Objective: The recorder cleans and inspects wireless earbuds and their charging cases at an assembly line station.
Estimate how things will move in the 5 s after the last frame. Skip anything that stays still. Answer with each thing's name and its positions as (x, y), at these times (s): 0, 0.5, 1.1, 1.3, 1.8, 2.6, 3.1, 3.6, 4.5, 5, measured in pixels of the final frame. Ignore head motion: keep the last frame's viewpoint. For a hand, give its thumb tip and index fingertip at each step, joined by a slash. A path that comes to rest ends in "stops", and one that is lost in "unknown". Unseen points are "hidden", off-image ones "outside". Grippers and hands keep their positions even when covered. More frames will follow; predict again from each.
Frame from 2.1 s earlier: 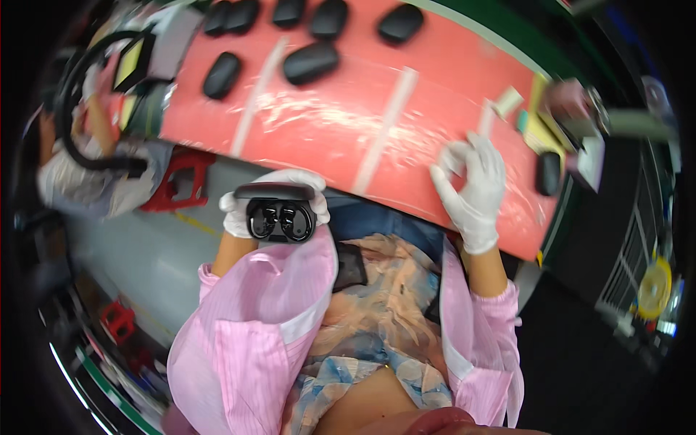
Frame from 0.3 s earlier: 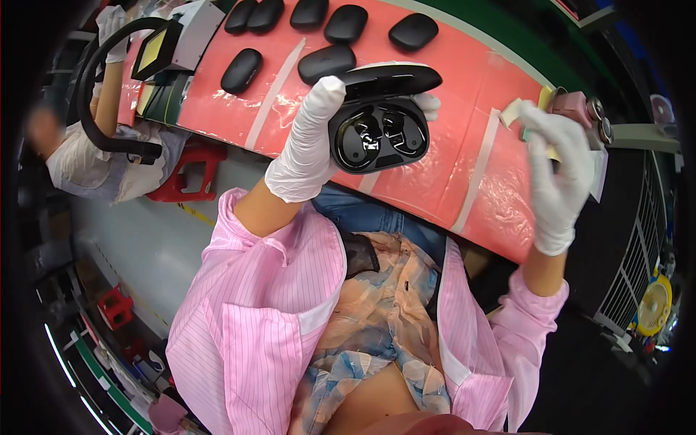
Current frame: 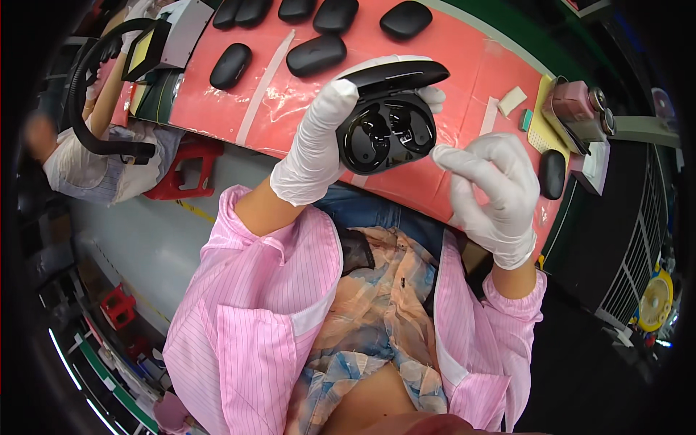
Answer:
black earbud charging case: (386, 124) (391, 149) (402, 153) (409, 148) (413, 148) (418, 151) (416, 175) (418, 164) (415, 161) (436, 180)
white cleaning cloth: (442, 156) (435, 168) (409, 142) (474, 129) (481, 151) (384, 194) (465, 144) (465, 145) (463, 180) (477, 147)
left hand: (337, 71)/(427, 71) (357, 99)/(436, 103) (390, 81)/(435, 106) (380, 70)/(439, 111) (367, 76)/(432, 103) (380, 83)/(440, 104) (404, 84)/(440, 122) (417, 203)/(425, 107) (413, 202)/(422, 109) (424, 217)/(449, 131)
right hand: (459, 167)/(439, 151) (458, 180)/(444, 168) (444, 157)/(416, 143) (480, 153)/(470, 134) (486, 165)/(482, 150) (409, 205)/(390, 192) (454, 178)/(465, 142) (463, 174)/(468, 149) (464, 198)/(465, 183) (445, 207)/(476, 140)

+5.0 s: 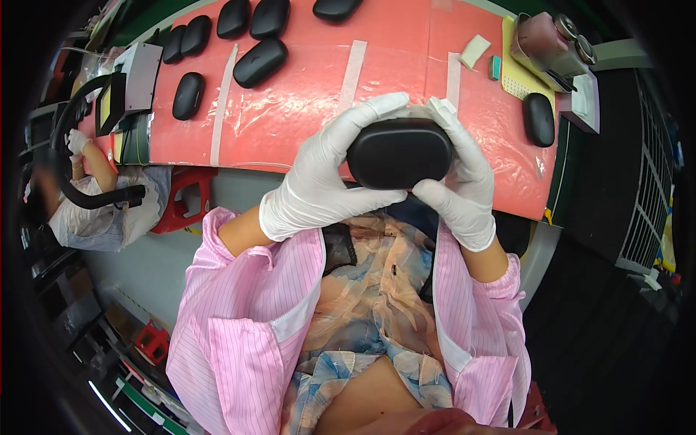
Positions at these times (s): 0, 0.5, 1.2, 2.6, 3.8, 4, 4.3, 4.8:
black earbud charging case: (399, 153) (401, 150) (379, 148) (366, 119) (377, 139) (395, 180) (395, 161) (400, 159)
white cleaning cloth: (437, 109) (449, 112) (409, 162) hidden (408, 156) (428, 139) (441, 119) (441, 119)
beige eraser block: (474, 51) (474, 51) (474, 51) (388, 119) (481, 82) stops
small teal eraser: (495, 67) (495, 67) (495, 67) hidden hidden hidden hidden (496, 150)
left hand: (398, 195)/(400, 98) (400, 195)/(406, 105) (388, 186)/(378, 109) (376, 135)/(362, 88) (380, 167)/(373, 102) (391, 206)/(404, 138) (389, 194)/(391, 103) (396, 197)/(398, 95)
right hand: (415, 180)/(436, 101) (475, 132)/(457, 106) (429, 158)/(416, 153) (396, 112)/(392, 108) (430, 154)/(419, 138) (435, 146)/(419, 123) (462, 151)/(464, 121) (492, 155)/(497, 137)

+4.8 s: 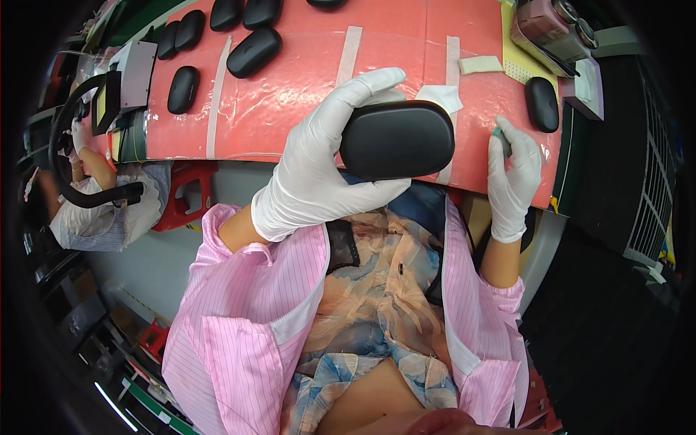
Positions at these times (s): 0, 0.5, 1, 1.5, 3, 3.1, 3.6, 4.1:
black earbud charging case: (397, 140) (401, 145) (514, 110) (649, 132) hidden hidden hidden hidden
black earbud charging case: hidden hidden hidden hidden outside outside outside (394, 53)
black earbud charging case: hidden hidden hidden hidden outside outside outside (400, 6)
small teal eraser: (498, 135) (500, 83) stops
left hand: (395, 182)/(392, 74) (414, 167)/(413, 94) (405, 108)/(409, 88) unknown
right hand: (494, 139)/(498, 121) (424, 170)/(421, 121) (521, 117)/(532, 106) (649, 155)/(655, 142) (494, 143)/(491, 125) (494, 145)/(492, 129) (492, 143)/(491, 129) (506, 128)/(504, 112)

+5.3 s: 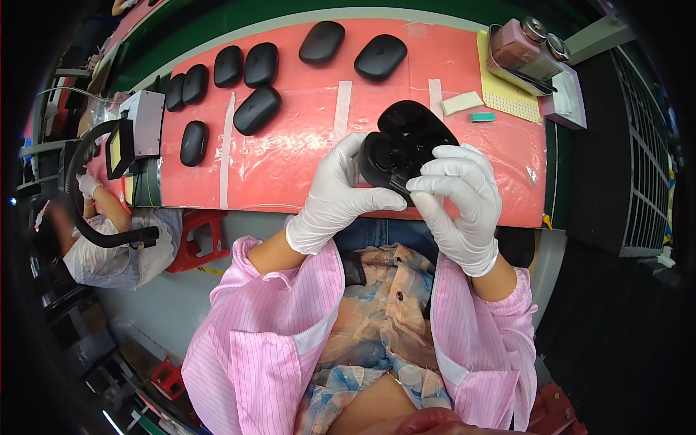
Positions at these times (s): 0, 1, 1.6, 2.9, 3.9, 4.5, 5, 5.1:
black earbud charging case: (405, 150) (281, 229) (166, 232) (277, 164) (317, 162) (333, 177) (345, 177) (340, 167)
white cleaning cloth: hidden (419, 148) (385, 155) (464, 43) (412, 141) (354, 182) (363, 160) (408, 136)
left hand: (403, 205)/(391, 141) (204, 229)/(325, 182) (164, 226)/(170, 222) (215, 152)/(319, 90) (271, 136)/(362, 102) (325, 128)/(386, 123) (318, 120)/(379, 131) (296, 108)/(376, 123)
right hand: (413, 198)/(419, 183) (439, 160)/(446, 140) (409, 166)/(388, 150) (485, 66)/(469, 42) (420, 162)/(401, 152) (389, 189)/(354, 182) (404, 169)/(373, 156) (433, 154)/(410, 136)

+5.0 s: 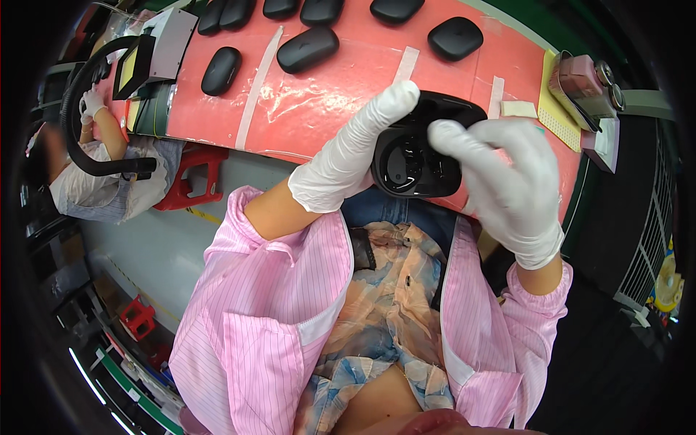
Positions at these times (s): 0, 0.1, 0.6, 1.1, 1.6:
black earbud charging case: (422, 147) (419, 135) (441, 145) (432, 155) (442, 145)
white cleaning cloth: (442, 135) (496, 128) (505, 135) (474, 138) (481, 143)
left hand: (408, 76)/(452, 110) (385, 55)/(452, 101) (406, 74)/(459, 97) (420, 120)/(444, 133) (440, 169)/(447, 97)
right hand: (471, 157)/(451, 134) (502, 153)/(494, 128) (504, 152)/(502, 135) (471, 166)/(465, 140) (492, 144)/(486, 118)

